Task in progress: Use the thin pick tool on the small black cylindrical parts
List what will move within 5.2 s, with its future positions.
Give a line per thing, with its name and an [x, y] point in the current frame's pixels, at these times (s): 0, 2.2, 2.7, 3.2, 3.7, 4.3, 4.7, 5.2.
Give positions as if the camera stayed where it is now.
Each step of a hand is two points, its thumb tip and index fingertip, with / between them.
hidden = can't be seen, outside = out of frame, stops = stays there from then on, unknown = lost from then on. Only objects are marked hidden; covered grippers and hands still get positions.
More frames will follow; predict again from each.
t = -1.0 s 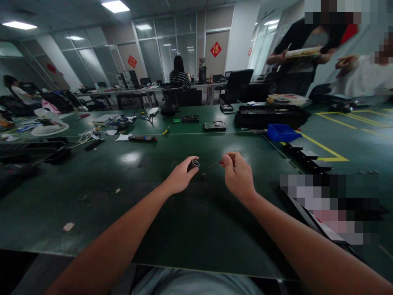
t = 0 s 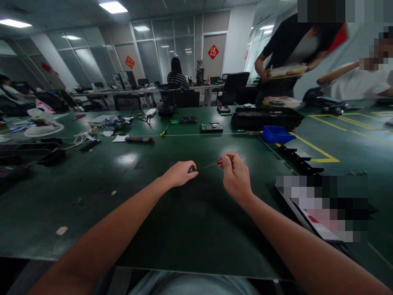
thin pick tool with red handle: [217, 163] [214, 166] [214, 166] [215, 166] [216, 165] [218, 174] [215, 166] [214, 165]
black cylindrical part: hidden hidden hidden [41, 181] [143, 158] [198, 175] [195, 174] [194, 172]
right hand: [225, 157]/[221, 159] [219, 159]/[216, 162] [219, 159]/[216, 162] [219, 159]/[216, 162] [221, 159]/[218, 161] [219, 160]/[220, 168] [220, 160]/[218, 160] [221, 159]/[218, 161]

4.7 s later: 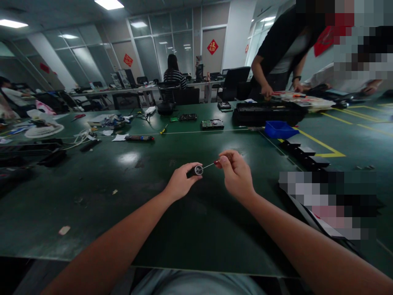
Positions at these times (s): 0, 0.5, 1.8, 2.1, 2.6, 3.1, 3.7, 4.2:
right hand: [221, 156]/[219, 157] [222, 156]/[219, 157] [217, 159]/[212, 158] [218, 159]/[214, 156] [225, 151]/[221, 158] [221, 154]/[218, 158] [215, 160]/[213, 166] [217, 160]/[213, 156]

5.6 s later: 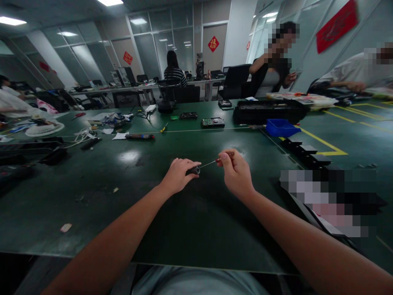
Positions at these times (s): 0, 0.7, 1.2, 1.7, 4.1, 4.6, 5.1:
black cylindrical part: [194, 170] [193, 170] [184, 159] [203, 178] hidden hidden hidden
left hand: [197, 175]/[201, 164] [198, 174]/[200, 162] [193, 155]/[192, 159] [208, 183]/[209, 177] unknown

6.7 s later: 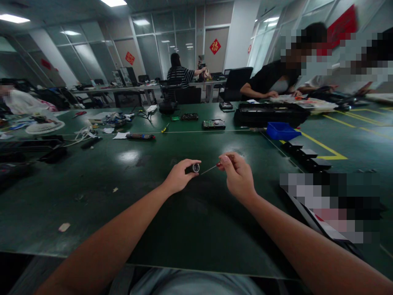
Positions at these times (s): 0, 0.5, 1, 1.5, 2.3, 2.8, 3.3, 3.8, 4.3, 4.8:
left hand: [197, 173]/[201, 162] [198, 173]/[201, 162] [198, 172]/[200, 160] [199, 175]/[202, 163] [199, 173]/[201, 162] [199, 173]/[201, 161] [197, 172]/[202, 163] [198, 175]/[202, 165] [196, 168]/[197, 158] [208, 172]/[206, 172]
right hand: [222, 157]/[219, 161] [222, 157]/[218, 157] [222, 157]/[218, 158] [216, 159]/[224, 172] [219, 158]/[212, 160] [220, 159]/[217, 156] [228, 151]/[224, 157] [223, 155]/[220, 158] [225, 155]/[221, 157] [230, 153]/[226, 154]

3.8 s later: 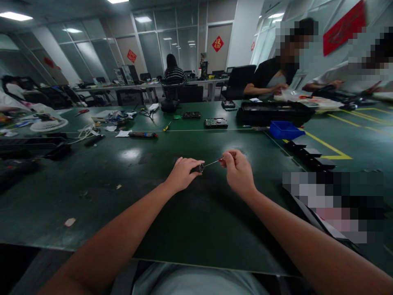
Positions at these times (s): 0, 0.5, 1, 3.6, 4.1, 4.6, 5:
left hand: [200, 173]/[205, 163] [199, 166]/[199, 156] [210, 170]/[208, 171] unknown

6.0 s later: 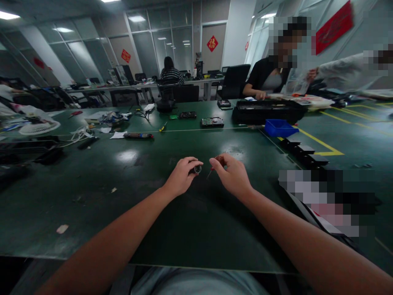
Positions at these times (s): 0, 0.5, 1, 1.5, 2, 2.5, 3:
thin pick tool with red handle: [211, 170] [215, 159] [214, 159] [211, 161] [209, 162] [212, 163] [214, 161]
right hand: [212, 159]/[214, 166] [224, 153]/[219, 153] [222, 154]/[218, 153] [214, 156]/[222, 168] [213, 162]/[212, 161] [214, 160]/[210, 155] [218, 156]/[217, 156]

